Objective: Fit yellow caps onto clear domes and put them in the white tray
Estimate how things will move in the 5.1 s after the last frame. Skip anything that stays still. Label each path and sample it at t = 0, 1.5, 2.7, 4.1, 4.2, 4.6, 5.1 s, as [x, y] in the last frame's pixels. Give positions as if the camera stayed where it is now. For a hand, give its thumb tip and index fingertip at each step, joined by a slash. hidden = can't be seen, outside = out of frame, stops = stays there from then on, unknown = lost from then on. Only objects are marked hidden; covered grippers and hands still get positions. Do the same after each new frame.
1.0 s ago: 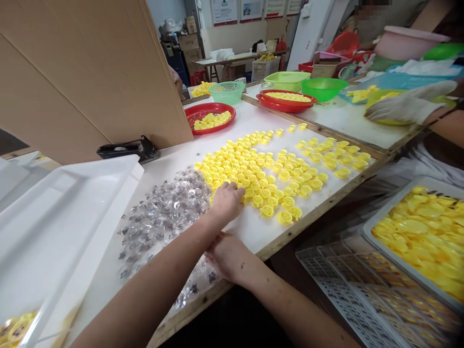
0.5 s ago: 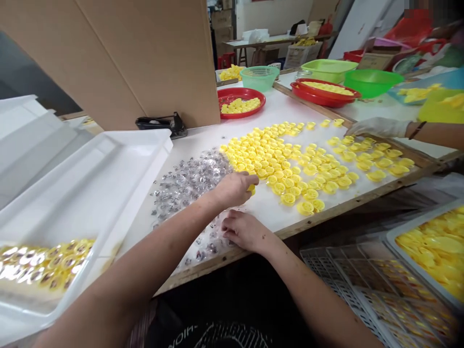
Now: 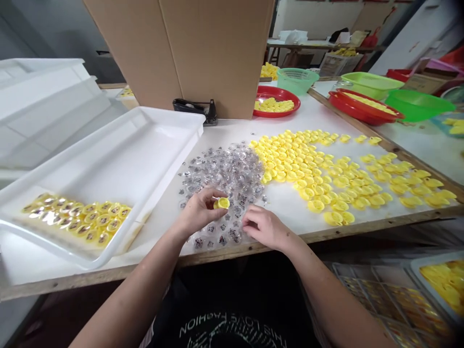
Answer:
yellow plastic cap: [223, 203] [222, 202] [228, 205] [228, 213] [229, 215] [227, 214] [227, 206]
clear printed dome: hidden [226, 199] [230, 205] [231, 211] [231, 213] [230, 213] [228, 207]
left hand: [228, 210]/[227, 198] [220, 200]/[226, 195] [227, 207]/[228, 201] [222, 216]/[232, 211] [223, 218]/[232, 213] [220, 216]/[229, 210] [231, 213]/[227, 200]
right hand: [246, 227]/[245, 229] [231, 201]/[223, 191] [228, 210]/[227, 203] [233, 215]/[222, 206] [233, 216]/[223, 208] [231, 215]/[224, 210] [233, 211]/[228, 205]

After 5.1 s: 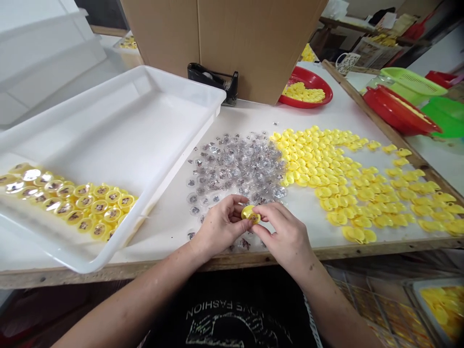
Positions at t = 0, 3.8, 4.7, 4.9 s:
yellow plastic cap: hidden [345, 232] [321, 231] [313, 223]
left hand: [255, 222]/[248, 204] [199, 214]/[209, 204] [260, 236]/[265, 229] [283, 224]/[280, 216]
right hand: [257, 220]/[253, 213] [348, 222]/[346, 224] [327, 235]/[325, 228] [316, 232]/[321, 226]

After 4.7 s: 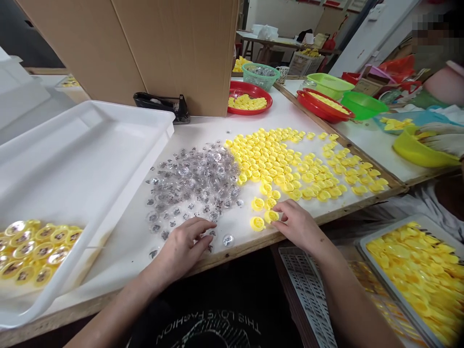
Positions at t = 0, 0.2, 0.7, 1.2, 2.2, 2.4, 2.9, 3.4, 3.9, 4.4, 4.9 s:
yellow plastic cap: [272, 217] [255, 211] [206, 208] [202, 211] [199, 211] [198, 210] [200, 211] [196, 209] [196, 209] [187, 203] [188, 205]
left hand: [212, 235]/[218, 227] [225, 218]/[228, 212] [203, 205]/[208, 198] [197, 210]/[203, 201] [194, 209]/[200, 201] [193, 209]/[200, 200] [194, 210]/[202, 202] [192, 207]/[197, 198] [192, 207]/[197, 200] [184, 203]/[187, 196] [184, 202]/[188, 195]
right hand: [276, 219]/[274, 213] [258, 218]/[260, 212] [256, 209]/[256, 215] [258, 207]/[257, 214] [249, 214]/[247, 221] [239, 235]/[240, 241] [216, 205]/[214, 209] [229, 226]/[220, 230] [219, 230]/[217, 235] [201, 244]/[190, 237] [209, 226]/[200, 218]

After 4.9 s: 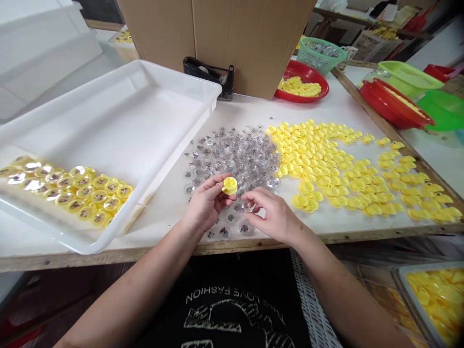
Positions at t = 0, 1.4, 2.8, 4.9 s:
yellow plastic cap: [230, 186] [243, 199] [245, 202] [80, 165]
clear printed dome: [248, 205] [246, 198] [248, 203] [80, 165]
left hand: [227, 182]/[230, 175] [242, 193]/[245, 193] [246, 198]/[253, 195] [87, 175]/[102, 171]
right hand: [248, 212]/[241, 202] [247, 205]/[237, 191] [245, 208]/[246, 207] unknown

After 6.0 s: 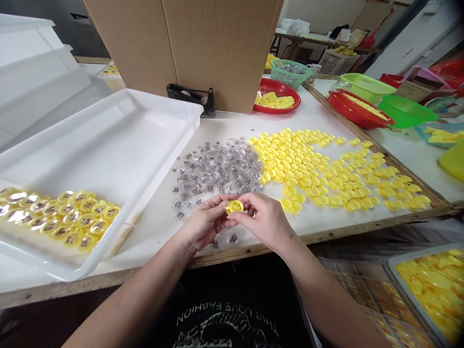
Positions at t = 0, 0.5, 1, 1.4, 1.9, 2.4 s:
yellow plastic cap: [234, 207] [210, 195] [223, 200] [222, 202] [225, 205] [227, 208]
clear printed dome: hidden hidden [229, 190] [219, 200] [221, 204] [223, 207]
left hand: [229, 202]/[236, 198] [202, 189]/[208, 186] [215, 200]/[222, 193] [213, 199]/[222, 195] [215, 203]/[223, 196] [216, 205]/[223, 198]
right hand: [235, 212]/[240, 206] [234, 223]/[230, 224] [237, 192]/[229, 189] [222, 205]/[221, 203] [221, 209]/[218, 200] [225, 213]/[220, 203]

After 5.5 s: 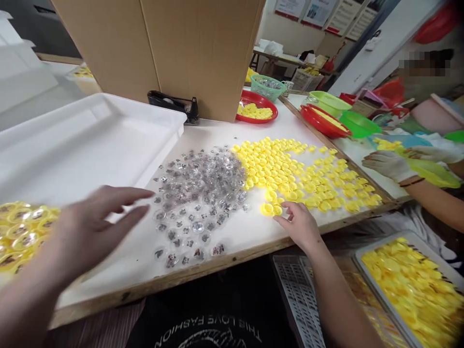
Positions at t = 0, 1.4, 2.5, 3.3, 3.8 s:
yellow plastic cap: [277, 210] [213, 216] [217, 219] [220, 220] [222, 224]
clear printed dome: hidden [243, 207] [214, 217] [213, 220] [211, 225]
right hand: [278, 216]/[280, 207] [247, 212]/[242, 212] [217, 218]/[212, 209] [216, 225]/[211, 217] [215, 228]/[208, 225]

